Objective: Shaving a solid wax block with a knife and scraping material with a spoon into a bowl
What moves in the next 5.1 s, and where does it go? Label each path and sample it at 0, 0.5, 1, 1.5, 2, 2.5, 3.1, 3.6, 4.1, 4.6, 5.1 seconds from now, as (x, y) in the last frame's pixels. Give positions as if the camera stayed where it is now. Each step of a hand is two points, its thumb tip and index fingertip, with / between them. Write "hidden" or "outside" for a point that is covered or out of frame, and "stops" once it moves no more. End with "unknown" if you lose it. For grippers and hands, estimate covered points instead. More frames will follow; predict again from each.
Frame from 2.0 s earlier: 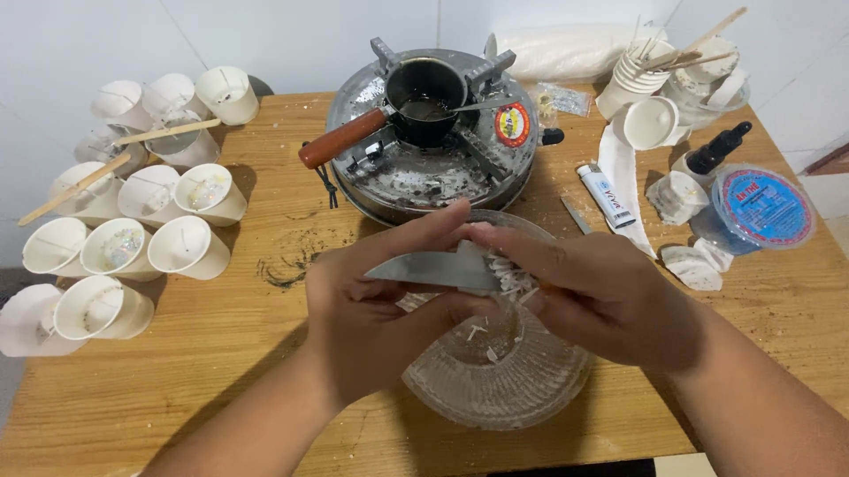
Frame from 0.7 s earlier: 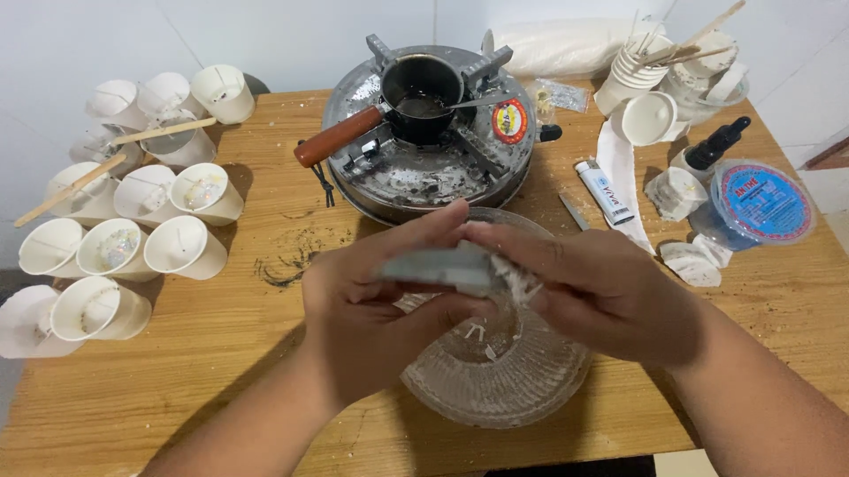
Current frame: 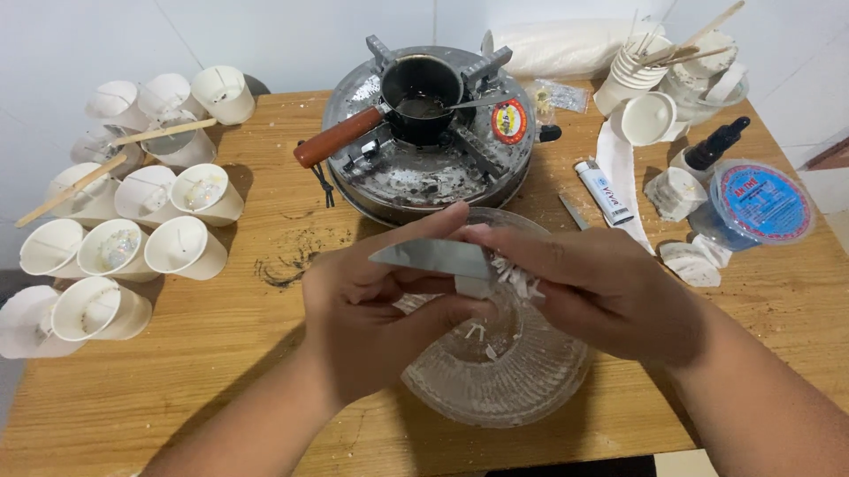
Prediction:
knife with yellow handle: (486, 262) (485, 260) (489, 276) (493, 282) (491, 283) (484, 273) (487, 258) (486, 275) (481, 269) (483, 261) (517, 280)
small white wax block: (474, 278) (473, 275) (469, 252) (472, 253) (473, 255) (470, 251) (473, 274) (470, 252) (470, 258) (472, 274) (460, 244)
left hand: (478, 312)/(455, 217) (482, 308)/(456, 212) (478, 296)/(451, 208) (473, 294)/(451, 201) (475, 295)/(453, 204) (475, 301)/(447, 201) (478, 305)/(453, 206) (475, 303)/(449, 202) (480, 304)/(456, 207) (482, 310)/(455, 211) (477, 289)/(442, 187)
right hand: (531, 288)/(477, 235) (528, 291)/(481, 229) (525, 298)/(472, 226) (534, 296)/(472, 222) (538, 295)/(473, 224) (527, 287)/(475, 226) (527, 285)/(475, 229) (531, 290)/(473, 226) (527, 291)/(476, 229) (526, 285)/(479, 232) (543, 292)/(513, 204)

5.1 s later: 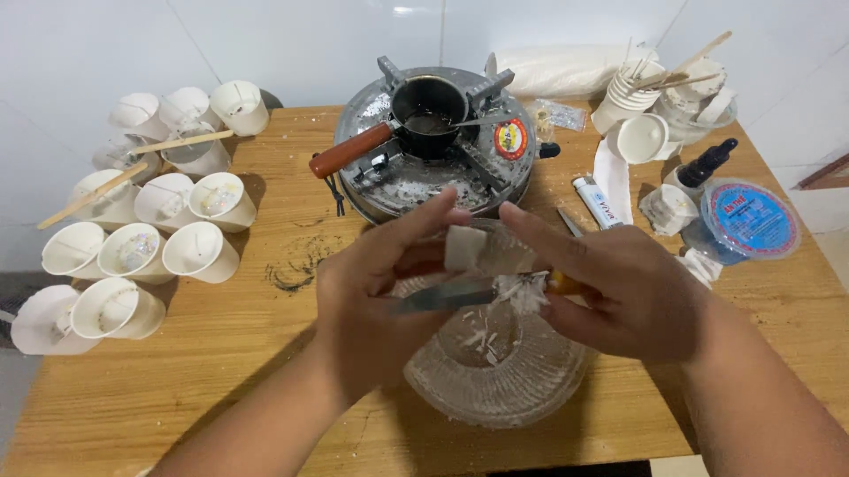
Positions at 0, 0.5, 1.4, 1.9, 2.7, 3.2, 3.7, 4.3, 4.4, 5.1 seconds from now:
knife with yellow handle: (517, 286) (521, 303) (541, 279) (559, 291) (576, 288) (564, 292) (558, 292) (560, 298) (560, 290) (563, 265)
small white wax block: (466, 250) (436, 225) hidden hidden hidden hidden hidden hidden hidden hidden
left hand: (480, 293)/(450, 198) (456, 249)/(414, 179) (564, 414)/(512, 367) (544, 360)/(494, 348) (544, 364)/(494, 359) (537, 353)/(501, 339) (542, 352)/(488, 335) (544, 387)/(477, 340) (542, 389)/(479, 339) (530, 439)/(469, 366)
right hand: (541, 298)/(515, 214) (545, 285)/(498, 235) (562, 294)/(517, 211) (596, 306)/(526, 223) (614, 298)/(539, 241) (601, 308)/(524, 245) (587, 309)/(524, 256) (593, 313)/(540, 270) (589, 308)/(542, 264) (579, 275)/(532, 278)

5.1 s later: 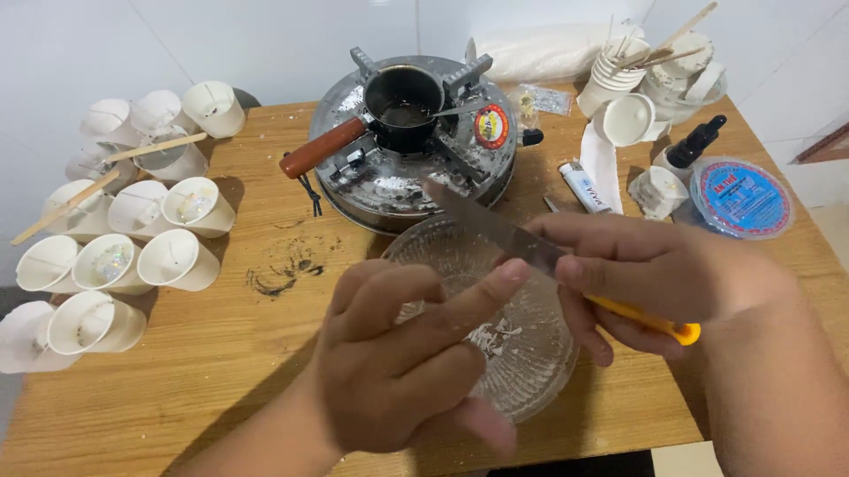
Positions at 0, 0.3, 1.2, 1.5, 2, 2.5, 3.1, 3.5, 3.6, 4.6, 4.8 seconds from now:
knife with yellow handle: (547, 257) (536, 282) (522, 246) (527, 268) (521, 273) (529, 273) (578, 276) (623, 226) (618, 186) (525, 239) (532, 235)
small white wax block: hidden hidden hidden hidden hidden hidden hidden (317, 308) (294, 276) (306, 259) (305, 260)
left hand: (501, 451)/(444, 371) (524, 395)/(452, 346) (494, 380)/(475, 365) (502, 354)/(468, 353) (499, 335)/(466, 342) (480, 314)/(452, 323) (462, 299)/(436, 312) (322, 255)/(334, 299) (283, 225)/(304, 290) (311, 217)/(321, 273) (308, 216)/(319, 273)
right hand: (562, 267)/(516, 272) (546, 293)/(487, 249) (545, 243)/(474, 206) (568, 246)/(467, 212) (560, 275)/(470, 214) (570, 270)/(480, 220) (611, 293)/(515, 233) (632, 223)/(560, 194) (640, 177)/(577, 179) (537, 258)/(543, 242) (538, 250)/(533, 235)

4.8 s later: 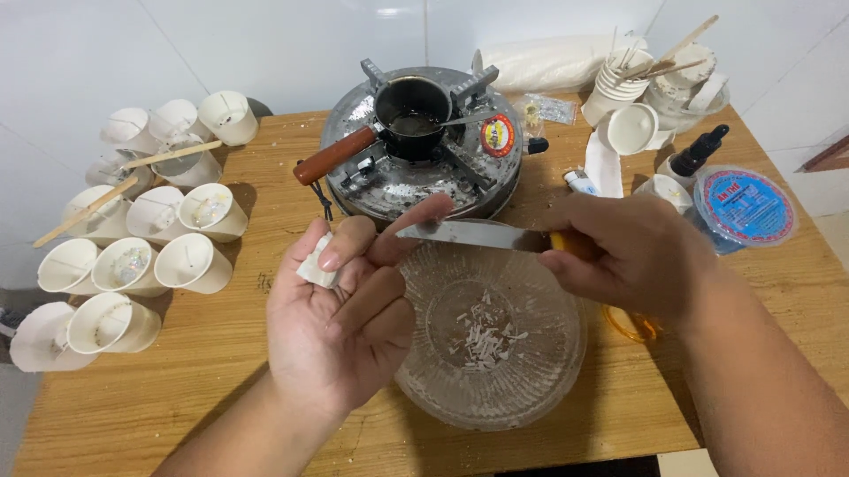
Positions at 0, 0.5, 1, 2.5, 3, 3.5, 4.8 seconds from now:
knife with yellow handle: (539, 241) (550, 233) (565, 261) (619, 264) (598, 272) stops
left hand: (323, 221)/(333, 276) (317, 222)/(327, 279) (498, 381)/(455, 397) (493, 365)/(472, 353) (482, 344)/(457, 361) (459, 351)/(450, 371) (485, 363)/(462, 368)
right hand: (545, 256)/(540, 241) (563, 251)/(560, 229) (567, 283)/(598, 269) (625, 285)/(628, 288) (608, 288)/(629, 296) (605, 287)/(626, 300) (608, 288)/(635, 299)

